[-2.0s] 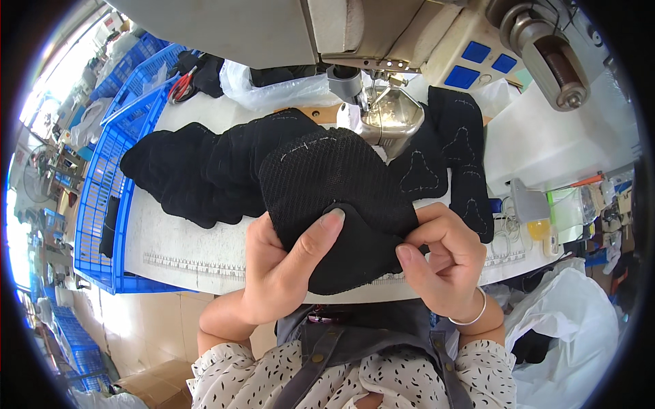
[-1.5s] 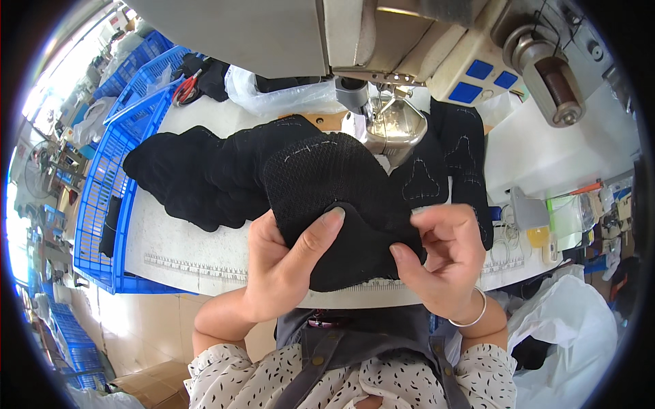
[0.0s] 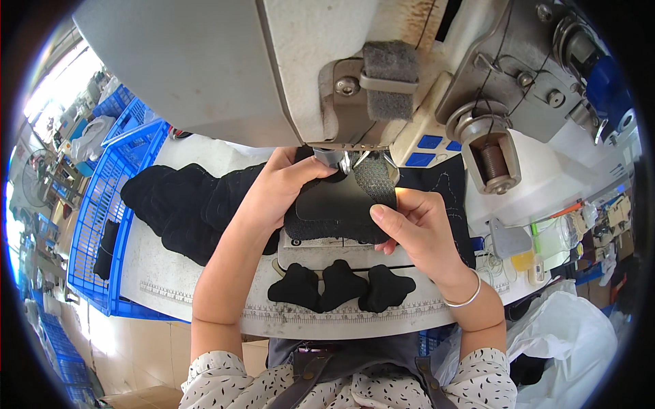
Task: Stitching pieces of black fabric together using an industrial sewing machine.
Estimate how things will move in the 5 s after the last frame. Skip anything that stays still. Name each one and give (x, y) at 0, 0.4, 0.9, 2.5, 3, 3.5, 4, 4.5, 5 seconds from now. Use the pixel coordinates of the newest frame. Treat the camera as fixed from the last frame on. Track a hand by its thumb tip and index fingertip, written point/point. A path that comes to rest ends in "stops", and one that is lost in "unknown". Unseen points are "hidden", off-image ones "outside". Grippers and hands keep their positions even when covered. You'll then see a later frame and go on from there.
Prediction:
black mesh fabric panel with patch: (340, 199) (335, 196) (341, 191) (342, 185) (340, 179) (337, 181) (324, 181) (323, 181) (307, 190)
left hand: (329, 163)/(340, 165) (327, 160)/(335, 158) (337, 198)/(325, 187) (325, 155)/(317, 158) unknown
right hand: (374, 210)/(371, 220) (369, 205)/(380, 230) (374, 200)/(385, 226) (372, 215)/(363, 194) (370, 205)/(369, 183) (373, 211)/(367, 190) (377, 216)/(368, 195) (379, 209)/(369, 189) (382, 206)/(374, 186)

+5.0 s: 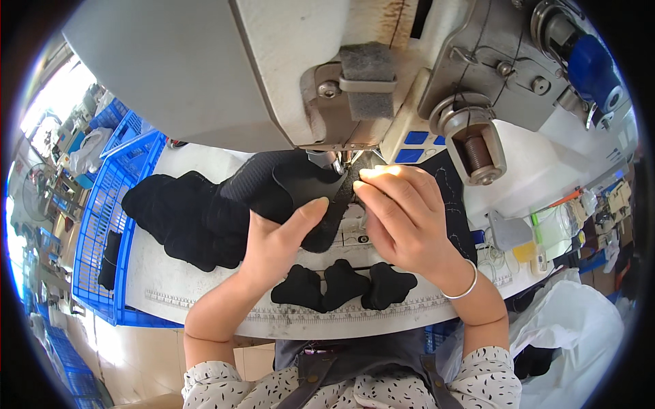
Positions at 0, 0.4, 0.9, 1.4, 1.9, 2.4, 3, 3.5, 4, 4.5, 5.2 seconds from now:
black mesh fabric panel with patch: (303, 191) (304, 192) (308, 195) (312, 204) (315, 198) (319, 176) (307, 172) (302, 183) (305, 205) (312, 210) (323, 212)
left hand: (319, 198)/(320, 178) (323, 200)/(325, 187) (315, 205)/(322, 192) (335, 223)/(336, 219) (338, 208)/(341, 215) (321, 178)/(327, 193) (317, 170)/(328, 181) (331, 181)/(339, 190) (298, 188)/(301, 172) (305, 197)/(312, 185) (316, 199)/(321, 190)
right hand: (378, 203)/(369, 184) (380, 206)/(368, 186) (371, 220)/(361, 208) (374, 223)/(372, 212) (375, 218)/(371, 206) (374, 205)/(368, 195) (377, 199)/(367, 183) (380, 197)/(371, 179) (381, 203)/(371, 185) stops

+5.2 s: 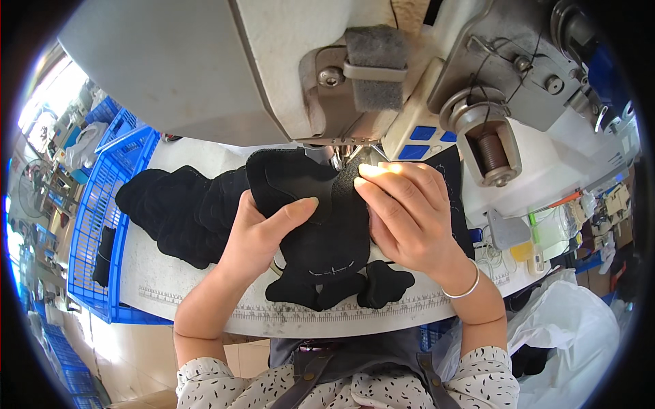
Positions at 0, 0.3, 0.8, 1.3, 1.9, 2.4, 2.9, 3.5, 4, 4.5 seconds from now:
black mesh fabric panel with patch: (319, 210) (325, 205) (341, 209) (339, 203) (340, 201) (339, 193) (335, 188) (326, 189) (326, 184) (325, 190)
left hand: (312, 196)/(318, 186) (318, 200)/(320, 189) (352, 216)/(349, 201) (344, 203)/(346, 197) (323, 176)/(331, 179) (309, 158)/(316, 166) (314, 169)/(320, 177) (306, 178)/(311, 191) (313, 189)/(316, 211) (298, 179)/(310, 191)
right hand: (381, 204)/(369, 182) (386, 204)/(369, 182) (386, 205)/(376, 175) (391, 196)/(379, 175) (378, 219)/(365, 179) (380, 208)/(367, 169) (393, 177)/(375, 161) (385, 200)/(377, 180) stops

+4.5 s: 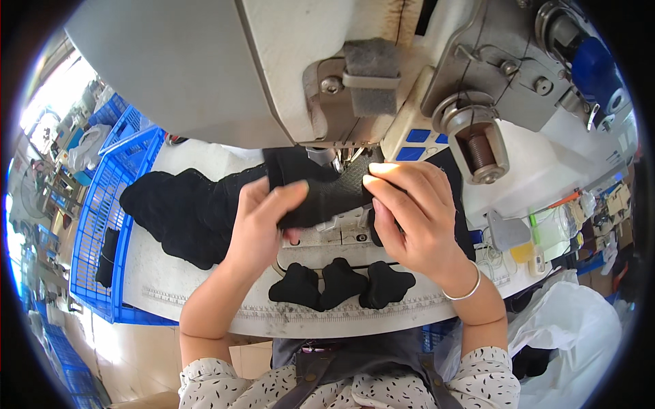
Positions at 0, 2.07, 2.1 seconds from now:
left hand: (300, 181)/(311, 193) (332, 196)/(336, 213) (331, 195)/(335, 212)

